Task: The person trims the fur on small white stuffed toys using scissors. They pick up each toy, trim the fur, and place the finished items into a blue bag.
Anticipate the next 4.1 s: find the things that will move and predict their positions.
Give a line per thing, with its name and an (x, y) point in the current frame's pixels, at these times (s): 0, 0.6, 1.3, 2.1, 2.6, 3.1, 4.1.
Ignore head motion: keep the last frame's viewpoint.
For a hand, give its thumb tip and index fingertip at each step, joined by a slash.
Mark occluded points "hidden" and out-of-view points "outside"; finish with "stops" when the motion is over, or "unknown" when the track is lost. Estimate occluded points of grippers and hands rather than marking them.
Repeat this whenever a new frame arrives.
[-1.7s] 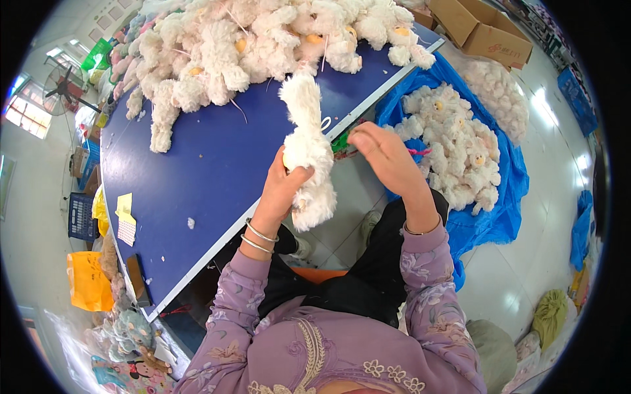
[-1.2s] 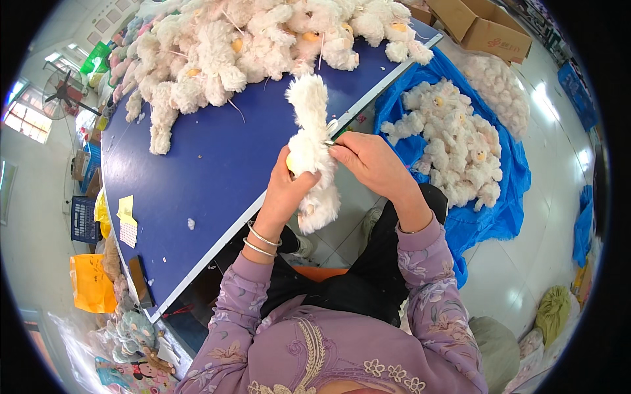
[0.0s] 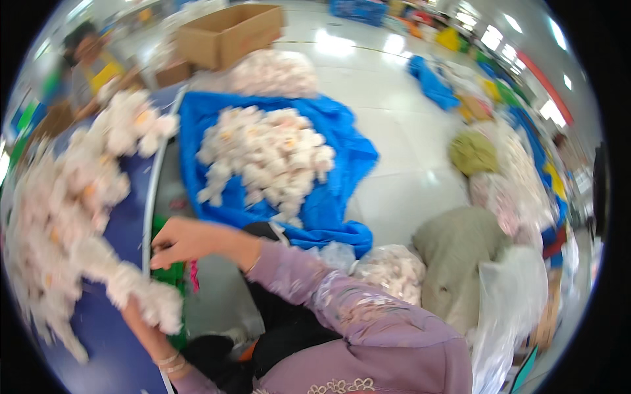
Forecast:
small dark thread scissors: hidden (147, 259) (151, 257) (156, 255) (150, 255) (127, 237) (127, 269)
white plush bunny doll: (133, 286) (118, 252) (120, 231) (120, 254) (114, 274) hidden hidden
white plush bunny doll: (54, 255) (54, 255) (54, 255) (54, 255) (54, 255) (57, 258) (96, 282)
left hand: (130, 293)/(134, 282) (120, 254)/(122, 241) (123, 252)/(132, 241) (129, 284)/(122, 270) (126, 316)/(115, 299) (80, 275)/(60, 267) (64, 295)/(75, 279)
right hand: (163, 259)/(172, 257) (155, 281)/(144, 248) (149, 251)/(146, 225) (149, 265)/(144, 256) (143, 263)/(144, 260) (121, 243)/(126, 247) (127, 298)/(110, 266)

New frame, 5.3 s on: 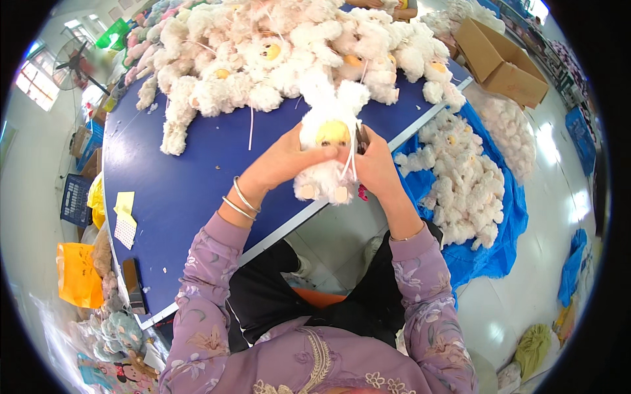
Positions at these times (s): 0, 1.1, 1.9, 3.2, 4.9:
small dark thread scissors: (361, 140) (382, 145) (373, 144) (334, 178) (356, 150)
white plush bunny doll: (246, 92) (246, 92) (251, 100) (282, 145) (305, 140)
left hand: (326, 137)/(332, 125) (321, 150)/(331, 136) (291, 121)/(286, 114) (262, 130)/(290, 121) (295, 144)/(311, 146)
right hand: (335, 145)/(342, 138) (356, 151)/(359, 147) (359, 146)/(356, 147) (313, 184)/(316, 164) (331, 154)/(334, 149)

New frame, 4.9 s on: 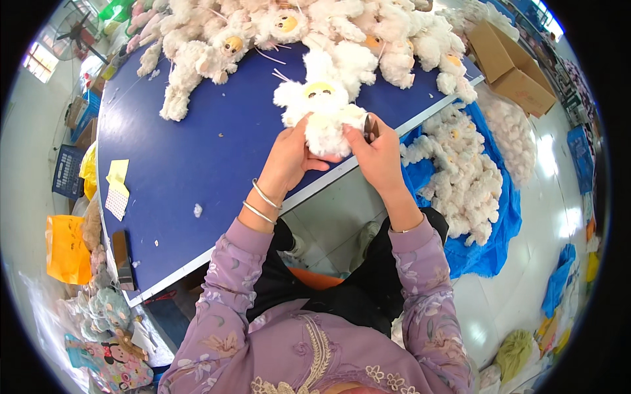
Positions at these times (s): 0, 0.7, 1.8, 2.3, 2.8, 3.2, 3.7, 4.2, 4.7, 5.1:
small dark thread scissors: (371, 128) (353, 152) (393, 123) hidden hidden hidden hidden hidden hidden hidden
white plush bunny doll: (322, 110) (324, 100) (504, 136) hidden hidden hidden hidden hidden hidden hidden
white plush bunny doll: (350, 63) (350, 63) (345, 73) (353, 124) (347, 125) (332, 157) (334, 160) (344, 181) (344, 178) (348, 155)
left hand: (307, 116)/(321, 121) (320, 141)/(309, 113) (323, 114)/(315, 86) (303, 111)/(335, 106) (327, 119)/(334, 112) (318, 111)/(319, 106) (287, 94)/(306, 100) (314, 114)/(321, 122) (310, 105)/(318, 116) (297, 91)/(315, 99)
right hand: (345, 129)/(347, 125) (333, 148)/(340, 140) (374, 117)/(384, 103) (339, 138)/(355, 102) (344, 161)/(341, 131) (337, 183)/(325, 157) (344, 178)/(333, 160) (360, 193)/(347, 175) (363, 186)/(345, 167) (366, 167)/(349, 145)

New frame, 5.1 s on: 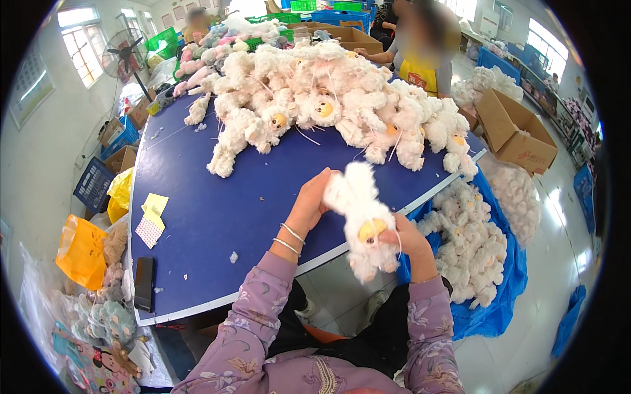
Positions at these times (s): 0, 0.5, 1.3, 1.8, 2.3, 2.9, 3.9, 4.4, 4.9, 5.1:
small dark thread scissors: hidden (409, 191) (408, 192) (389, 199) (393, 201) (393, 196) (379, 198) hidden hidden hidden
white plush bunny doll: (367, 225) (383, 188) (381, 192) (364, 173) (369, 176) (363, 183) hidden hidden hidden hidden
white plush bunny doll: (230, 144) (230, 144) (230, 144) (230, 144) (230, 144) (230, 144) (257, 154) (354, 176) (347, 178) (340, 186)
white plush bunny doll: (271, 128) (271, 128) (271, 128) (271, 128) (271, 128) (271, 128) (285, 133) stops
left hand: (330, 171)/(342, 178) (370, 224)/(374, 204) (365, 221)/(369, 212) (364, 201)/(353, 184) (363, 202)/(356, 183) (363, 209)/(356, 194) (264, 169)/(260, 152) (321, 167)/(338, 178) (355, 180)/(357, 165) (347, 166)/(351, 156)
right hand: (379, 235)/(367, 218) (392, 195)/(387, 182) (388, 194)/(385, 178) (372, 199)/(374, 195) (375, 198)/(375, 194) (376, 198)/(381, 201) (366, 198)/(367, 197) (357, 209)/(369, 182) (359, 217)/(357, 203) (352, 225)/(347, 212)

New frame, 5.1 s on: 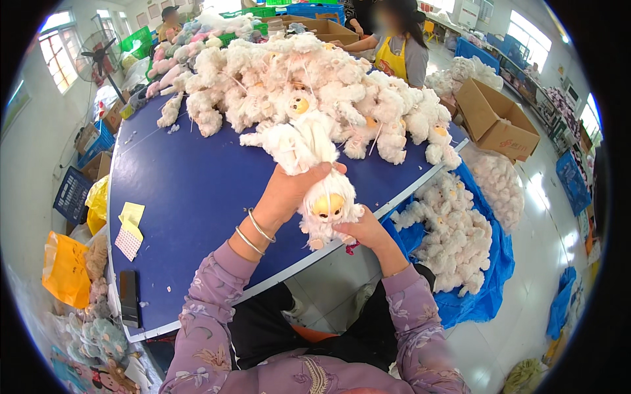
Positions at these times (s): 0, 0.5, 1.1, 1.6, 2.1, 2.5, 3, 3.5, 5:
left hand: (327, 166)/(331, 154) (288, 137)/(302, 131) (291, 139)/(301, 138) (306, 177)/(314, 159) (304, 180)/(306, 165) (298, 155)/(302, 147) (293, 146)/(296, 130) (291, 142)/(295, 134) (284, 149)/(287, 149)
right hand: (335, 224)/(329, 211) (334, 224)/(325, 208) (343, 221)/(333, 200) (349, 226)/(338, 203) (347, 234)/(333, 212) (351, 232)/(336, 211) (351, 234)/(334, 211) (352, 230)/(335, 211) (346, 215)/(340, 204)

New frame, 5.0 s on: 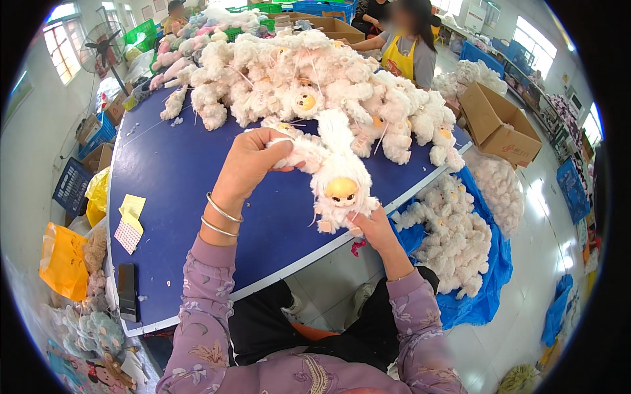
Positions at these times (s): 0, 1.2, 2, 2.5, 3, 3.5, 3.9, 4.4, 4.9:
small dark thread scissors: hidden hidden hidden hidden hidden (403, 187) (416, 189) (396, 199) (384, 198)
white plush bunny doll: (337, 177) (338, 183) (328, 188) (338, 180) (348, 166) (362, 189) (372, 204) (354, 184) (353, 181)
left hand: (291, 144)/(294, 145) (303, 160)/(301, 163) (288, 159)/(278, 168) (286, 136)/(296, 137) (363, 200)/(359, 172) (365, 227)/(371, 199) (369, 232)/(372, 200) (358, 213)/(359, 192) (344, 196)/(354, 186)
right hand: (350, 214)/(344, 202) (350, 219)/(345, 203) (351, 223)/(343, 210) (355, 218)/(347, 201) (354, 209)/(349, 204) (393, 188)/(381, 184) (392, 181)/(393, 174) (398, 178)/(384, 186) (367, 201)/(367, 200)

